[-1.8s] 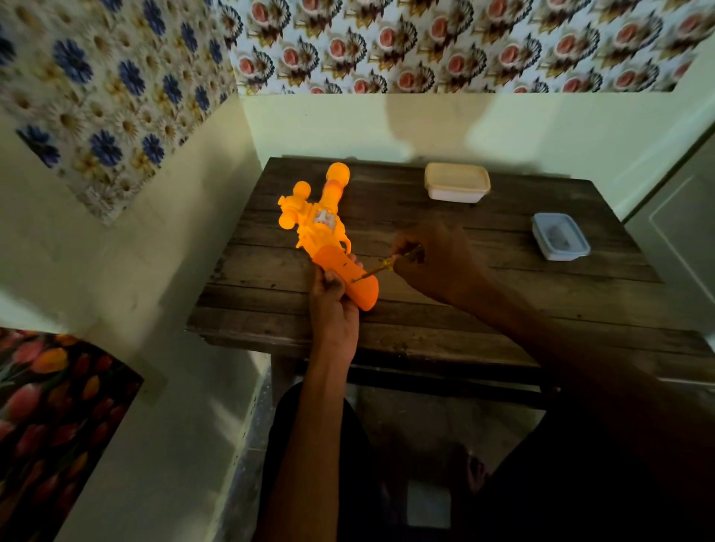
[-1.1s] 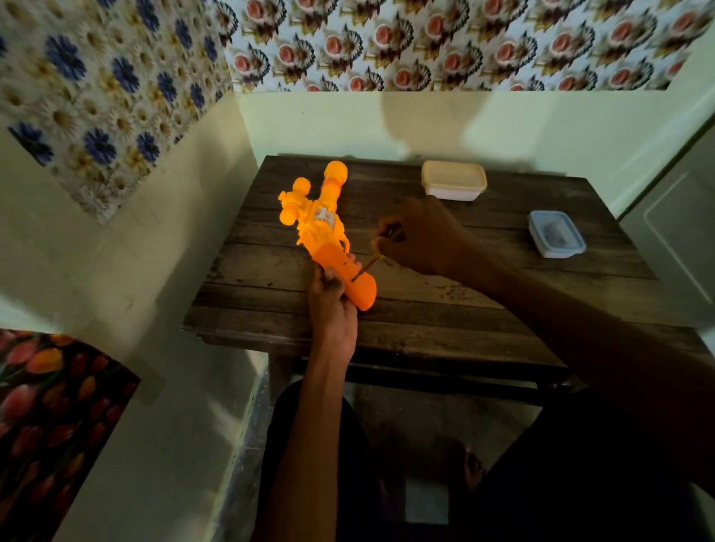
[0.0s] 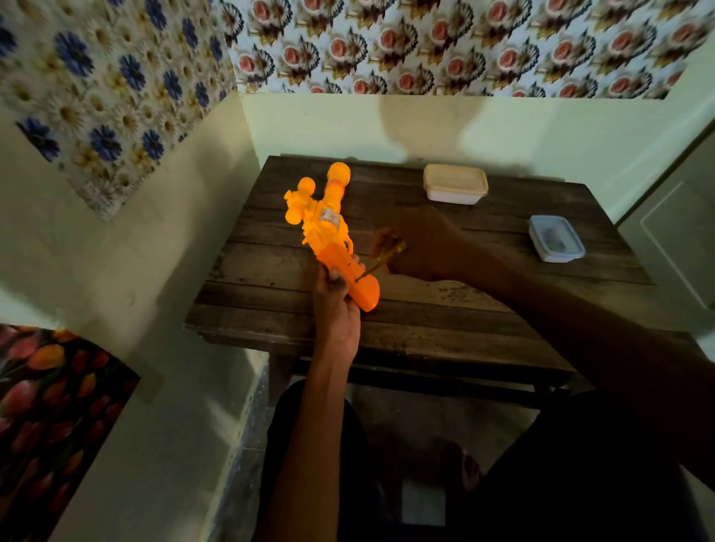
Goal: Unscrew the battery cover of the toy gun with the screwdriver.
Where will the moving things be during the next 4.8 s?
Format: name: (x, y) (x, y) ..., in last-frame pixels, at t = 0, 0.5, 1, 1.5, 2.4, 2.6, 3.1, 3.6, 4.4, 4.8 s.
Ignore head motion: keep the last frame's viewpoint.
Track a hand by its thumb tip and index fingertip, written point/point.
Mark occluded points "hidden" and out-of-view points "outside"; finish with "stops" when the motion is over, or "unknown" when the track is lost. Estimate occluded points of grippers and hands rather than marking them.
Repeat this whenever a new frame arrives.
yellow screwdriver: (382, 260) (382, 268) (420, 259) (462, 269) (574, 305) (604, 314) hidden hidden hidden hidden
left hand: (340, 268)/(338, 250) (341, 268)/(337, 252) (344, 270)/(340, 254) (347, 273)/(339, 252) (359, 276)/(345, 250) stops
right hand: (389, 255)/(377, 254) (392, 275)/(373, 257) (426, 271)/(413, 253) (463, 283)/(454, 274) (524, 301)/(511, 291) (513, 292)/(516, 293) (517, 278)/(525, 286) (518, 282)/(530, 297) (509, 284)/(526, 303) (514, 283)/(517, 288)

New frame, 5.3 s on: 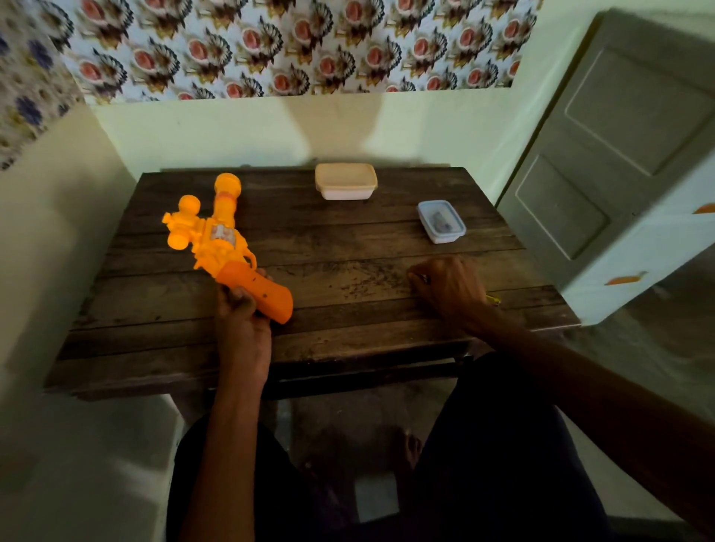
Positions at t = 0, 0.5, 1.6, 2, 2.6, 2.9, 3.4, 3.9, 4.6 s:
yellow screwdriver: (489, 298) (484, 311) (354, 258) stops
orange battery cover: (267, 294) (267, 293) (268, 294) (271, 289) (266, 294) (265, 295) (270, 297) (459, 272) (448, 280)
right hand: (413, 272)/(426, 291) (427, 248)/(428, 259) (286, 273)/(286, 265) (272, 308)/(270, 282) (255, 296)/(285, 303) (250, 294)/(277, 285) (268, 320)/(263, 293) (449, 273)/(459, 292) (366, 269)/(366, 252)

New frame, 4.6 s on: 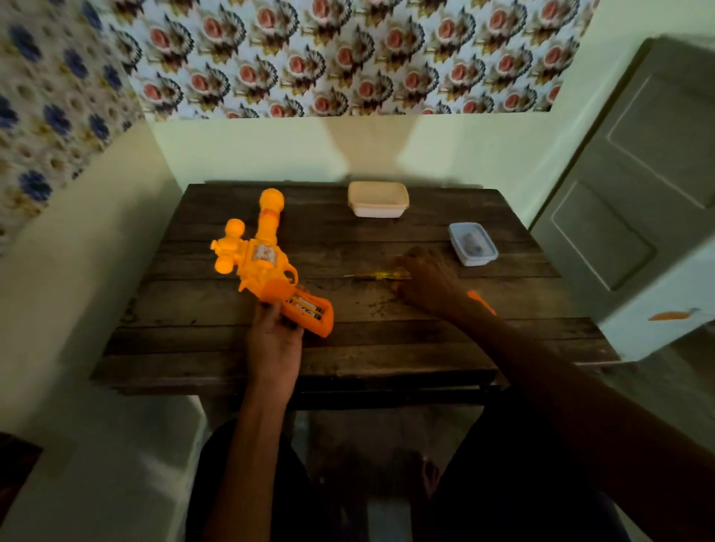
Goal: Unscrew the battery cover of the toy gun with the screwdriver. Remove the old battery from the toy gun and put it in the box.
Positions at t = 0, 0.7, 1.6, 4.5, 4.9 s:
yellow screwdriver: (381, 276) (308, 277) (290, 276) hidden hidden
AA battery: (308, 305) (298, 306) (286, 305) hidden hidden
left hand: (284, 295)/(279, 281) (273, 302)/(276, 284) (265, 303)/(272, 286) unknown
right hand: (394, 287)/(395, 270) (325, 272)/(330, 256) (325, 273)/(320, 256) unknown

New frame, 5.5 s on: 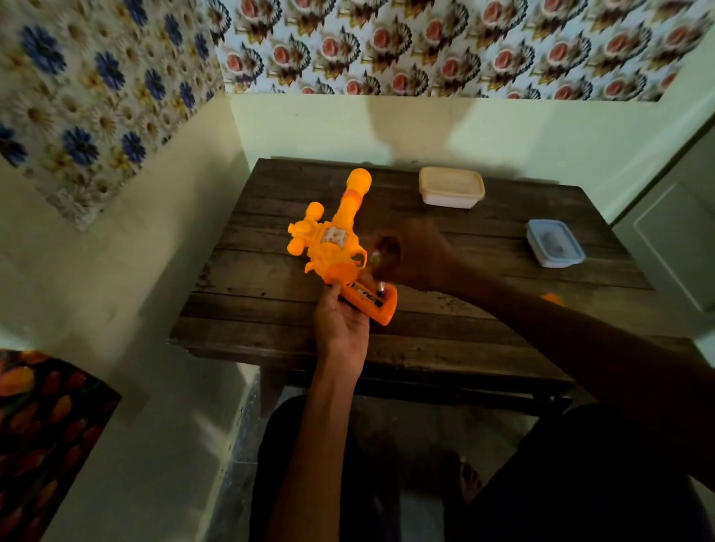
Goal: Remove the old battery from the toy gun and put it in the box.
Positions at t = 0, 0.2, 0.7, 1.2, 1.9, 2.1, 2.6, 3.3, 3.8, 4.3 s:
yellow screwdriver: (377, 256) (427, 220) (429, 219) (391, 236) (381, 251) (379, 251) (338, 237) (383, 255) (376, 270) (376, 284)
AA battery: (380, 284) (432, 254) stops
right hand: (374, 266)/(374, 252) (419, 238)/(420, 234) (418, 234)/(427, 235) (383, 232)/(382, 214) (374, 241)/(389, 242) (371, 238)/(391, 242) (318, 220)/(334, 232) (368, 278)/(373, 276) (366, 283)/(373, 269) (376, 295)/(363, 271)

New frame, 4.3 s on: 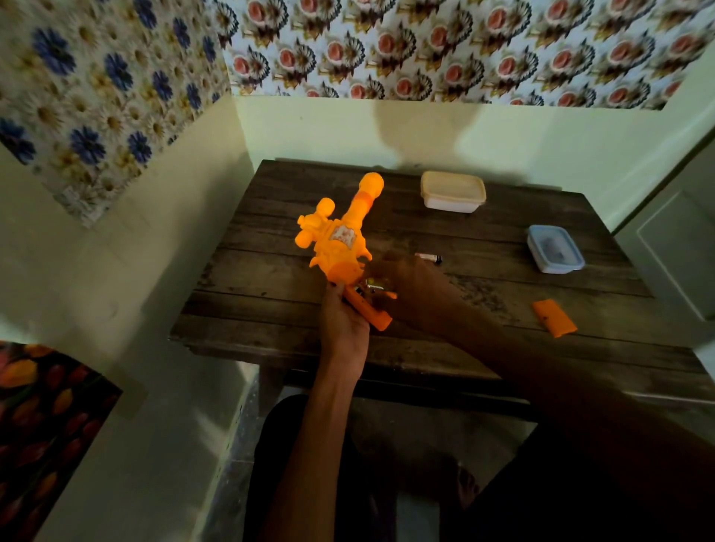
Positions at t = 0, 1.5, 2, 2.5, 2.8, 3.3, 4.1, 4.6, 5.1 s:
orange toy gun: (343, 244) (349, 232) (382, 204) (389, 202) (373, 193) (321, 221) (316, 240) (310, 254) (298, 253)
yellow screwdriver: (375, 286) (423, 300) (426, 276) (428, 252) (435, 277) (430, 261) (425, 267) (422, 268) (370, 286)
left hand: (342, 281)/(351, 269) (361, 270)/(353, 252) (394, 240)/(380, 201) (400, 235)/(390, 206) (381, 225)/(363, 197) (339, 261)/(321, 244) (342, 277)/(311, 264) (334, 285)/(306, 271) (317, 281)/(317, 294)
right hand: (374, 297)/(362, 273) (392, 277)/(381, 281) (387, 251)/(370, 257) (387, 251)/(374, 252) (402, 263)/(396, 261) (418, 272)/(410, 274) (418, 278)/(418, 263) (399, 281)/(401, 272) (345, 314)/(355, 297)

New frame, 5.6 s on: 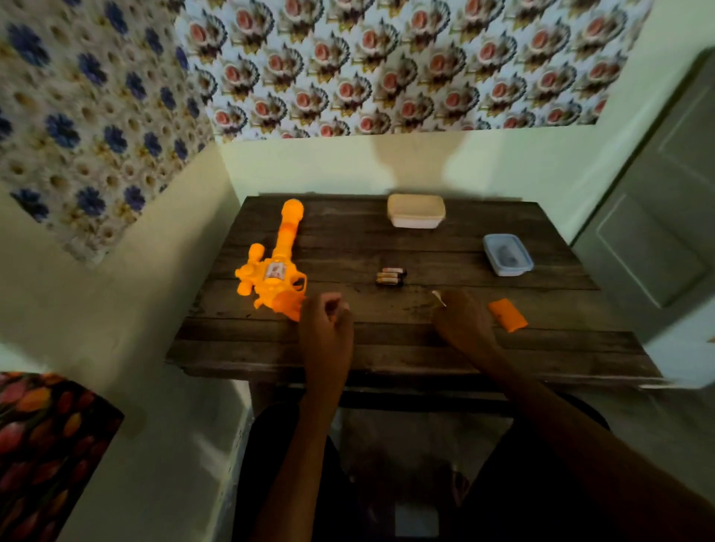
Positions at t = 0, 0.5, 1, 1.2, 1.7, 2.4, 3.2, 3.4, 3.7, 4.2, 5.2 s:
yellow screwdriver: (439, 300) (457, 290) (459, 309) stops
white plastic box: (416, 219) (416, 219) (416, 219) (407, 216) (390, 251) (366, 321) (327, 273) (347, 275) (348, 289) (346, 287) (363, 272)
beige plastic lid: (416, 206) (416, 206) (416, 206) (408, 204) (390, 243) (367, 313) (398, 218) (423, 221) (402, 235) (411, 245) (411, 245)
left hand: (341, 306)/(338, 297) (404, 325)/(392, 305) (406, 319)/(396, 299) (405, 317)/(396, 298) (337, 262)/(351, 258) (357, 310)/(367, 311) (299, 255)/(310, 252) (319, 259)/(336, 255) (334, 272)/(339, 269) (323, 272)/(341, 267) (340, 260)/(356, 249)
right hand: (439, 309)/(441, 307) (443, 293)/(454, 289) (432, 207)/(433, 221) (424, 209)/(433, 209) (431, 235)/(423, 236) (382, 298)/(372, 257) (425, 219)/(433, 203) (442, 230)/(440, 224) (410, 255)/(409, 248) (369, 280)/(377, 264) (383, 223)/(381, 230)

